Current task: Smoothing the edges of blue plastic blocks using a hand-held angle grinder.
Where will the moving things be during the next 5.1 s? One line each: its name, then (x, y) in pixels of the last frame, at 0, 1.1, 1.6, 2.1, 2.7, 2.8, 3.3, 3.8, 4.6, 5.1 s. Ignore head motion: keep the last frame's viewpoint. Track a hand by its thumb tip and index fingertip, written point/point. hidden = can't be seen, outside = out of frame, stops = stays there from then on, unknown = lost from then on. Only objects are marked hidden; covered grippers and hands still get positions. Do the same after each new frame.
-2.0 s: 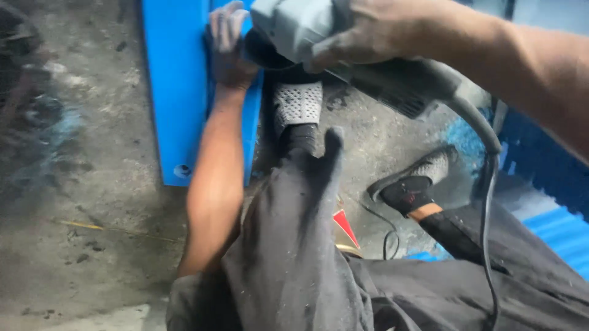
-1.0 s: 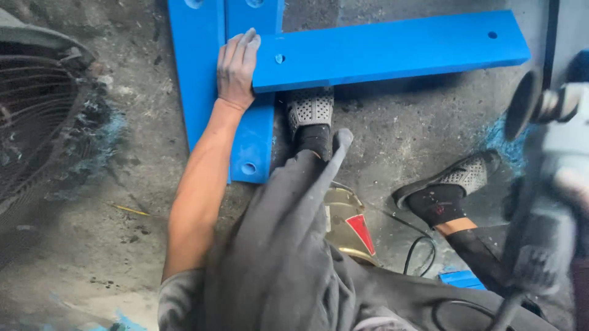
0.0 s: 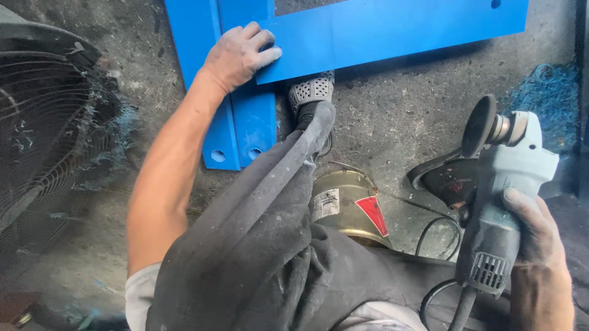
grey angle grinder: (504, 188) (488, 187) (488, 189) (481, 183) (481, 186) (477, 189) (486, 183) (476, 172) (335, 87) (339, 79)
blue plastic block with two holes: (391, 29) (387, 26) (392, 32) (394, 30) (398, 24) (392, 29) (385, 23) (363, 32) (372, 44) (376, 43)
left hand: (265, 53)/(274, 52) (278, 49)/(274, 38) (285, 52)/(277, 47) (282, 45)/(272, 45) (277, 39)/(270, 29) (275, 40)/(269, 37) (272, 44)/(262, 46) (258, 54)/(250, 62) (293, 84)/(256, 39) (289, 83)/(259, 40)
right hand: (512, 192)/(483, 184) (490, 187)/(471, 181) (487, 187)/(472, 175) (480, 185)/(466, 171) (477, 186)/(466, 171) (478, 186)/(469, 170) (481, 184)/(471, 168) (469, 180)/(462, 161) (334, 119)/(350, 74) (333, 109)/(353, 70)

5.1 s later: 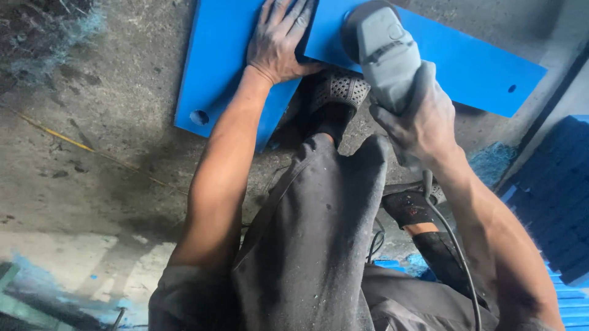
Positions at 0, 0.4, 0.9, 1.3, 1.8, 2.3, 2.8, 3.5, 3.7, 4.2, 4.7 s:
grey angle grinder: (396, 78) (401, 77) (399, 84) (398, 90) (474, 151) (500, 200) (532, 216) outside outside outside outside
blue plastic block with two holes: (433, 55) (435, 53) (434, 57) (435, 59) (423, 40) (472, 16) outside outside outside (564, 221) outside
left hand: (322, 61)/outside (322, 56)/(310, 2) (317, 55)/(309, 2) (312, 55)/(310, 5) (313, 32)/outside (334, 21)/outside outside outside outside (583, 241)/outside (586, 235)/outside
right hand: (375, 107)/(415, 75) (377, 108)/(420, 78) (378, 111)/(419, 79) (379, 117)/(419, 79) (445, 164)/(483, 148) (477, 205)/(501, 187) (503, 220)/(540, 201) outside outside outside outside

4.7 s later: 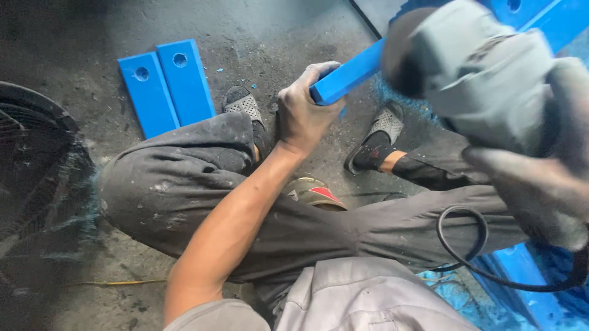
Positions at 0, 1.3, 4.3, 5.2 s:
grey angle grinder: (502, 101) (501, 97) hidden (500, 201)
blue plastic block with two holes: (350, 75) (336, 78) (293, 83) (306, 80)
left hand: (347, 87)/(336, 65) (340, 91)/(329, 65) (310, 79)/(296, 76) (332, 62)/(317, 49)
right hand: (467, 155)/(494, 107) (464, 150)/(517, 77) unknown

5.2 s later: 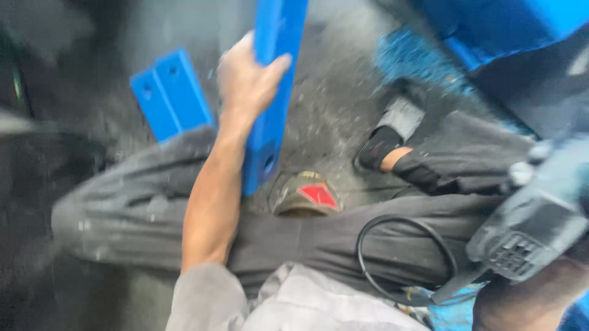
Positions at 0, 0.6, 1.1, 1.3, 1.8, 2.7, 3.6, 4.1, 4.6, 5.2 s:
grey angle grinder: (543, 207) outside outside outside outside (588, 179) (531, 169) (503, 164) (466, 138) (456, 142)
blue plastic block with two holes: (274, 78) (410, 15) outside outside outside outside hidden hidden outside outside
left hand: (286, 56)/(270, 45) outside unknown
right hand: outside/(559, 166) outside outside outside outside outside/(581, 152) unknown

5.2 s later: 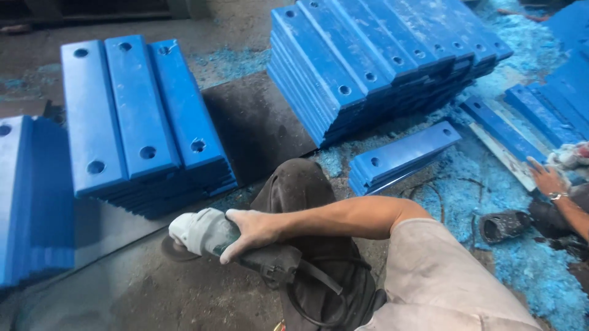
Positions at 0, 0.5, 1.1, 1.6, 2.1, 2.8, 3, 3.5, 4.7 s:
grey angle grinder: (228, 241) (222, 254) (165, 292) (160, 300) outside outside (140, 285) (189, 295) outside
left hand: (182, 187)/(168, 169) outside outside outside outside outside outside outside outside
right hand: (227, 262)/(228, 226) (219, 273)/(211, 260) (171, 313)/(165, 281) (174, 312)/(156, 288) outside outside (157, 297)/(140, 274) (183, 309)/(189, 289) outside

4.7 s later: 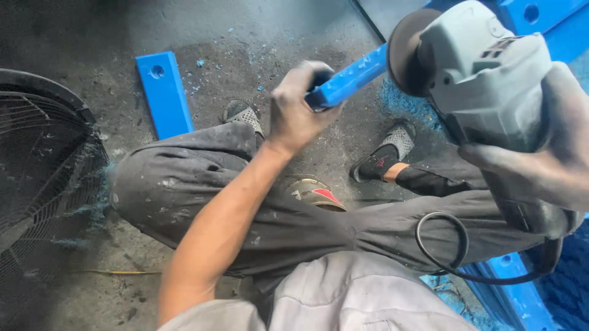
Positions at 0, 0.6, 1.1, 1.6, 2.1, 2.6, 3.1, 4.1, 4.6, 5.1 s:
grey angle grinder: (497, 115) (425, 115) (421, 119) (423, 119) (446, 100) (478, 74) (445, 104) (437, 96) (481, 66) (489, 73)
blue plastic block with two holes: (350, 80) (318, 105) (382, 53) (323, 109) (334, 102) (354, 83) (331, 105) (331, 108) (345, 88) (348, 89)
left hand: (339, 98)/(329, 75) (343, 110)/(337, 78) (350, 107)/(340, 83) (342, 102)/(338, 76) (348, 104)/(340, 73) (347, 103)/(341, 72) (345, 103)/(336, 72) (345, 105)/(335, 73) (342, 107)/(337, 76) (345, 107)/(339, 79)
right hand: (463, 155)/(498, 77) (430, 171)/(465, 101) (426, 169)/(468, 100) (427, 172)/(465, 97) (433, 165)/(457, 89) (463, 167)/(488, 96) (453, 161)/(483, 90) (446, 154)/(480, 86) (465, 120)/(480, 62) (468, 132)/(487, 45)

